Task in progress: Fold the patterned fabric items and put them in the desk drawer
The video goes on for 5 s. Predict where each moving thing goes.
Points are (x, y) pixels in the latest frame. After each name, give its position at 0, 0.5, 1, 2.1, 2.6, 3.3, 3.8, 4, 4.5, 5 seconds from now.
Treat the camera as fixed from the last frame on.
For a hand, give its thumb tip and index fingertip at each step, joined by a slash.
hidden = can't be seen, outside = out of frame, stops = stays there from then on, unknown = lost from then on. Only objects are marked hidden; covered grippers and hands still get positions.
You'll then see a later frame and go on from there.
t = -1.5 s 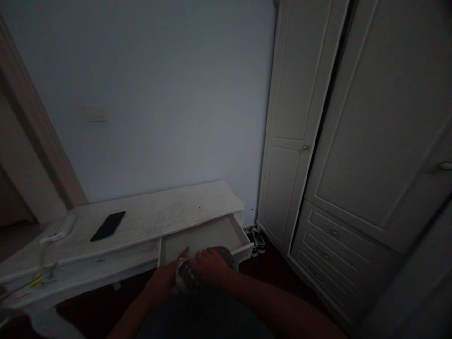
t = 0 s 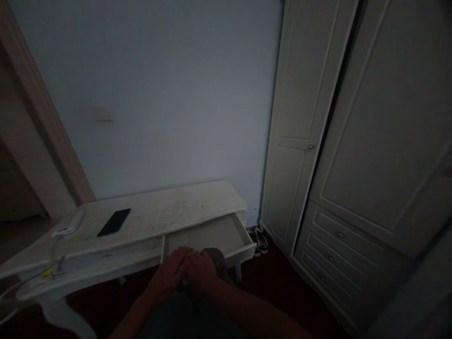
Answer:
gray-brown patterned cloth: (205, 266) (208, 264) (211, 263) (202, 265) (231, 259) (244, 226) (200, 262) (209, 262) (200, 248) (220, 244)
white desk drawer: (206, 241) (206, 241) (206, 241) (206, 241) (204, 246) (206, 254) (205, 258) stops
left hand: (188, 261)/(192, 251) (188, 261)/(192, 256) (188, 259)/(192, 253) (183, 255)/(190, 251) (194, 271)/(194, 264) (186, 296)/(187, 293) (193, 292)/(194, 293) (202, 270)/(206, 259) (208, 253)/(211, 235) (231, 245)/(230, 229)
right hand: (185, 271)/(185, 263) (210, 277)/(203, 255) (195, 280)/(195, 261) (181, 274)/(179, 266) (233, 266)/(225, 246) (238, 236)/(240, 227) (206, 271)/(198, 253) (234, 254)/(230, 235) (246, 257)/(242, 253) (248, 254)/(243, 257)

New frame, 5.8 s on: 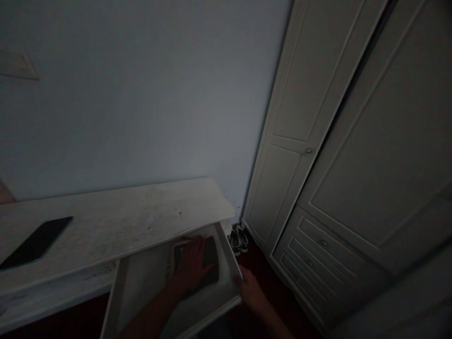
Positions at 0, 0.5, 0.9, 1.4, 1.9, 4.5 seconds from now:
gray-brown patterned cloth: (194, 264) (199, 250) (204, 271) (176, 289) (153, 300) (179, 252)
left hand: (211, 264)/(205, 240) (215, 240)/(213, 232) (225, 287)/(225, 264) (192, 307)/(202, 278) (158, 316)/(171, 276) (194, 246)/(192, 232)
right hand: (233, 274)/(226, 270) (236, 280)/(235, 262) (238, 273)/(239, 256) (235, 272)/(234, 254) (211, 302)/(212, 301) (214, 313)/(215, 306)

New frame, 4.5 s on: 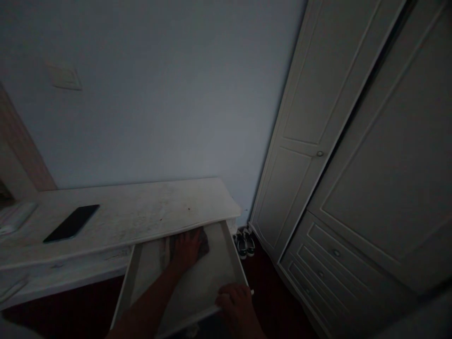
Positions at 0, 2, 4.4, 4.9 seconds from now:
gray-brown patterned cloth: (186, 247) (211, 253) (161, 263) (208, 246)
left hand: (200, 242)/(199, 229) (224, 255)/(224, 244) (158, 257)/(171, 249) (206, 240)/(212, 231)

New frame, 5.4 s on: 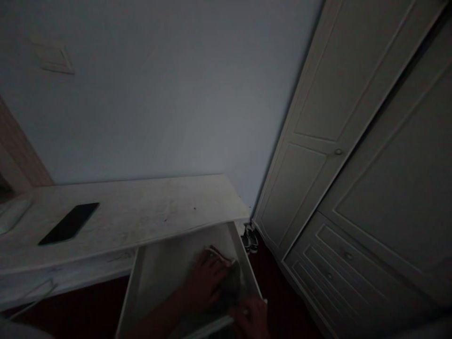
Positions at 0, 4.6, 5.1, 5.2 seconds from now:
gray-brown patterned cloth: (217, 278) (188, 285) (213, 243) (203, 243)
left hand: (216, 291)/(233, 267) (164, 328)/(171, 313) (170, 328)/(173, 313) (172, 329)/(173, 314)
right hand: (236, 314)/(230, 310) (188, 309)/(176, 304) (210, 241)/(209, 227) (198, 240)/(198, 227)

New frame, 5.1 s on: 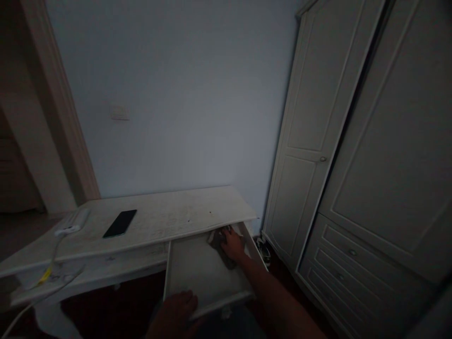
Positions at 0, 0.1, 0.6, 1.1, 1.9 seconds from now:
gray-brown patterned cloth: (226, 246) (218, 246) (189, 271) (197, 281) (212, 250)
left hand: (195, 318)/(197, 304) (197, 317)/(197, 304) (188, 285)/(188, 286) (190, 289)/(202, 263) (220, 248)/(218, 236)
right hand: (224, 244)/(221, 231) (213, 242)/(212, 232) (185, 278)/(181, 276) (226, 302)/(219, 291) (232, 309)/(235, 303)

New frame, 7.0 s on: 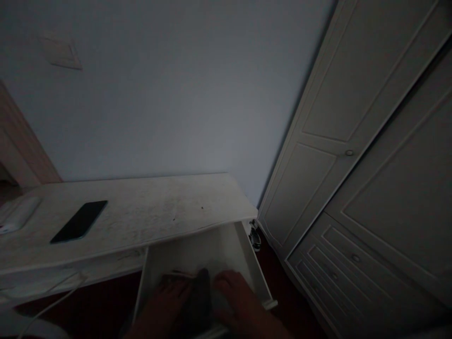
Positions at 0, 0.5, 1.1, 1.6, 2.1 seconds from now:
gray-brown patterned cloth: (188, 299) (177, 288) (184, 253) (225, 241) (208, 282)
left hand: (175, 316)/(195, 288) (166, 320)/(165, 293) (158, 324)/(167, 294) (161, 313)/(168, 289) (160, 300)/(148, 274)
right hand: (211, 322)/(210, 291) (159, 319)/(157, 304) (170, 245)/(163, 236) (220, 236)/(212, 226) (218, 302)/(206, 267)

